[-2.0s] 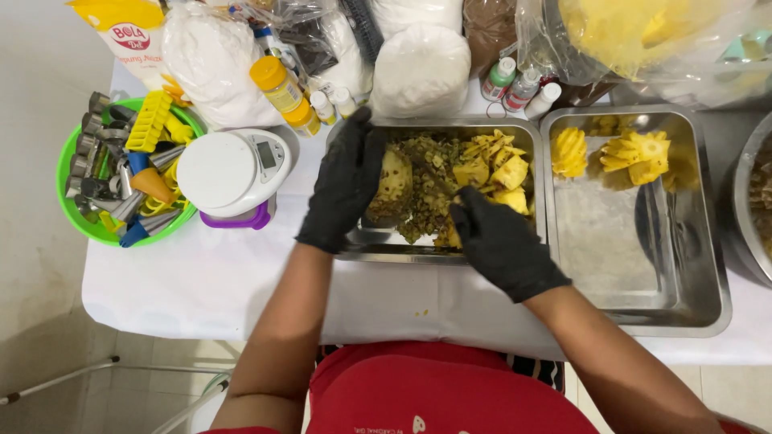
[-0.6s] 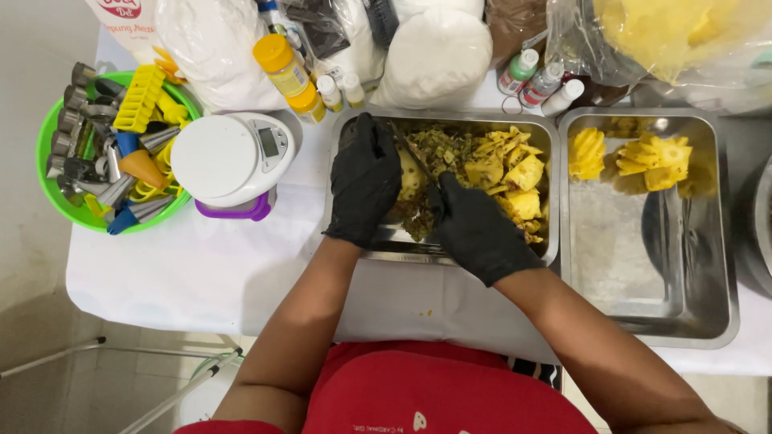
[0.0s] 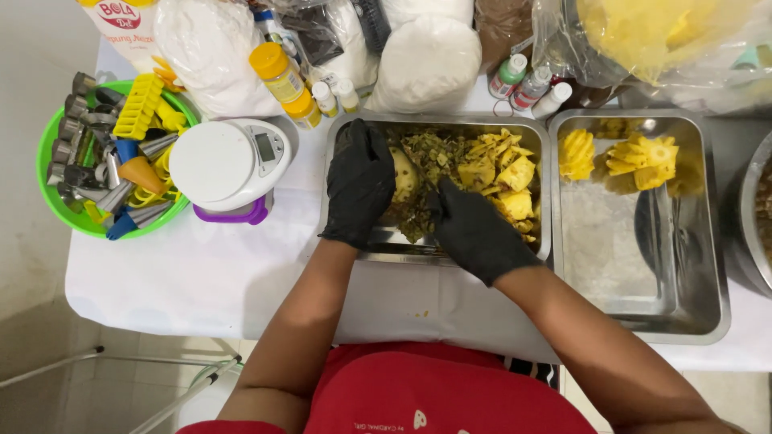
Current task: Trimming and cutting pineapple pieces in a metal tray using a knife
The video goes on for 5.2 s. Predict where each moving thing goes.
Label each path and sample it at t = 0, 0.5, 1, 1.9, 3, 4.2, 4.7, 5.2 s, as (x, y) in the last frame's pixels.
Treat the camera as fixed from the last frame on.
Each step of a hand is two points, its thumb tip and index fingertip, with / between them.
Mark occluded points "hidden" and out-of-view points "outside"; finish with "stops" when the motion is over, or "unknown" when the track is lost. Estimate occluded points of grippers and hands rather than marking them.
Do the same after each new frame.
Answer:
kitchen knife with dark blade: (428, 183) (430, 182) (456, 177) (510, 181) (408, 169) (427, 176) stops
left hand: (381, 140)/(356, 118) (397, 155)/(382, 123) (395, 136)/(382, 108) (422, 204)/(398, 121) (386, 143)/(367, 116) (394, 142)/(373, 117) (394, 144)/(372, 120) (397, 137)/(367, 122)
right hand: (427, 209)/(437, 178) (441, 204)/(431, 188) (461, 214)/(476, 181) (525, 208)/(532, 179) (414, 202)/(419, 164) (427, 214)/(424, 182) (433, 208)/(427, 192) (450, 209)/(435, 179)

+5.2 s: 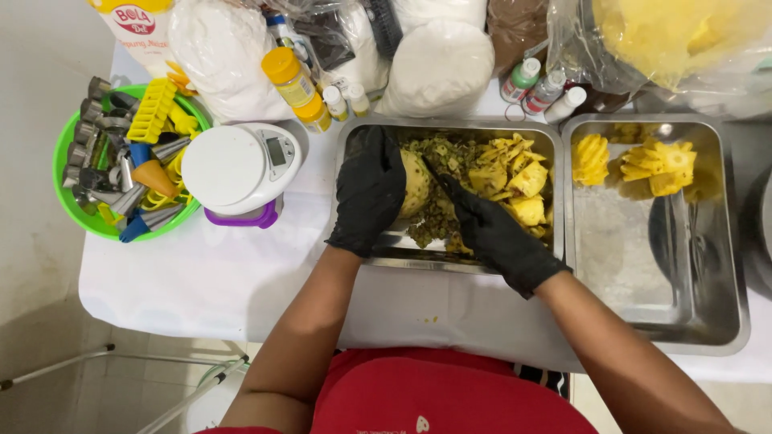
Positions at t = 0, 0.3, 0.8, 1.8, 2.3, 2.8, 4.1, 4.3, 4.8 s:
kitchen knife with dark blade: (442, 183) (433, 171) (451, 177) (552, 196) (474, 201) (436, 195) (433, 187) (443, 196) (445, 194)
partly peeled pineapple: (407, 182) (407, 181) (407, 182) (389, 181) (410, 181) (405, 185) (408, 184) stops
left hand: (406, 142)/(376, 127) (399, 138)/(373, 114) (396, 134)/(368, 109) (442, 192)/(469, 138) (428, 209)/(411, 124) (403, 176)/(384, 129) (399, 152)/(387, 133) (397, 151)/(388, 136) (390, 147)/(386, 133)
right hand: (460, 215)/(445, 185) (442, 195)/(431, 166) (448, 206)/(439, 176) (561, 215)/(578, 167) (480, 219)/(490, 195) (443, 230)/(455, 193) (446, 204)/(439, 180) (453, 222)/(443, 212) (456, 217)/(449, 201)

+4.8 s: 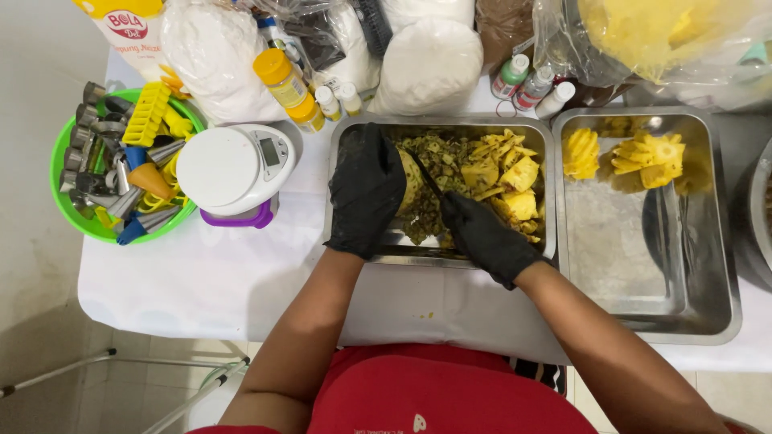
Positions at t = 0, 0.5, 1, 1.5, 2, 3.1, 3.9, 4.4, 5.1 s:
kitchen knife with dark blade: (437, 190) (434, 192) (433, 192) (436, 196) (487, 184) (444, 194) (411, 175) (435, 182) (478, 179)
partly peeled pineapple: (403, 180) (402, 181) (403, 181) (401, 178) (377, 178) (403, 180) (398, 181) (407, 182) (407, 187)
left hand: (380, 144)/(376, 130) (390, 149)/(383, 125) (402, 153)/(398, 121) (412, 158)/(414, 120) (456, 199)/(483, 154) (430, 211)/(380, 130) (422, 209)/(378, 145) (427, 206)/(381, 148) (421, 184)/(381, 137)
right hand: (448, 212)/(441, 198) (449, 217)/(441, 202) (446, 215)/(436, 202) (446, 205)/(449, 188) (492, 206)/(499, 171) (456, 227)/(462, 189) (411, 199)/(427, 180) (435, 201)/(447, 174) (499, 214)/(499, 174)

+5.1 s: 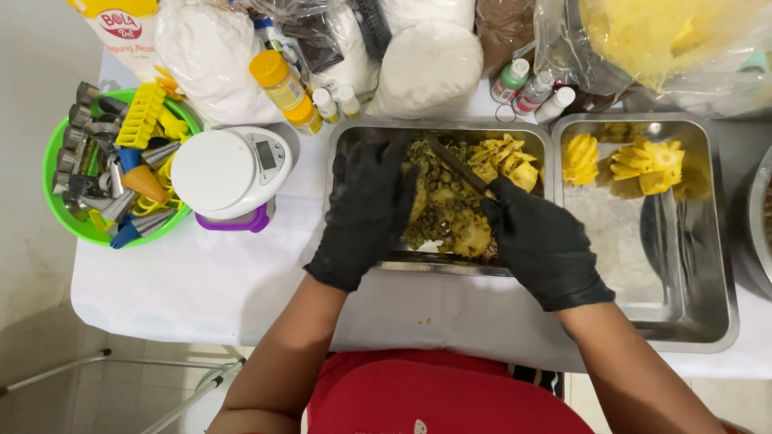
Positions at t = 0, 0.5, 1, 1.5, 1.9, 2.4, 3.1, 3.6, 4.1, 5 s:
kitchen knife with dark blade: (476, 182) (426, 194) (420, 189) (414, 179) (422, 187) (433, 190) (429, 181) (428, 177) (453, 187) (549, 201)
left hand: (419, 186)/(378, 138) (403, 162)/(371, 130) (396, 158)/(366, 132) (404, 174)/(382, 140) (390, 163)/(384, 134) (385, 156)/(377, 131) (390, 166)/(375, 137) (395, 165)/(382, 134) (394, 168)/(381, 135) (453, 200)/(444, 125)
right hand: (497, 217)/(497, 177) (439, 225)/(446, 194) (430, 224)/(445, 186) (423, 217)/(438, 181) (418, 209)/(438, 192) (426, 210)/(447, 189) (438, 204)/(433, 197) (442, 211)/(435, 200) (452, 217)/(460, 196) (563, 225)/(589, 239)

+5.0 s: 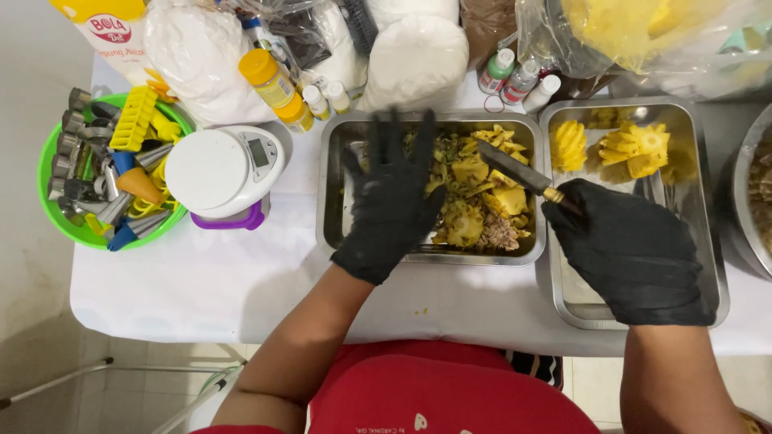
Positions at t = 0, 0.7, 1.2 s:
kitchen knife with dark blade: (537, 184) (429, 191) (394, 196)
partly peeled pineapple: (388, 183) (369, 192) (372, 179)
left hand: (444, 188)/(431, 114) (390, 216)/(355, 156) (405, 198)/(338, 144)
right hand: (551, 207)/(577, 220) (443, 220)/(452, 189) (415, 226)/(423, 190)

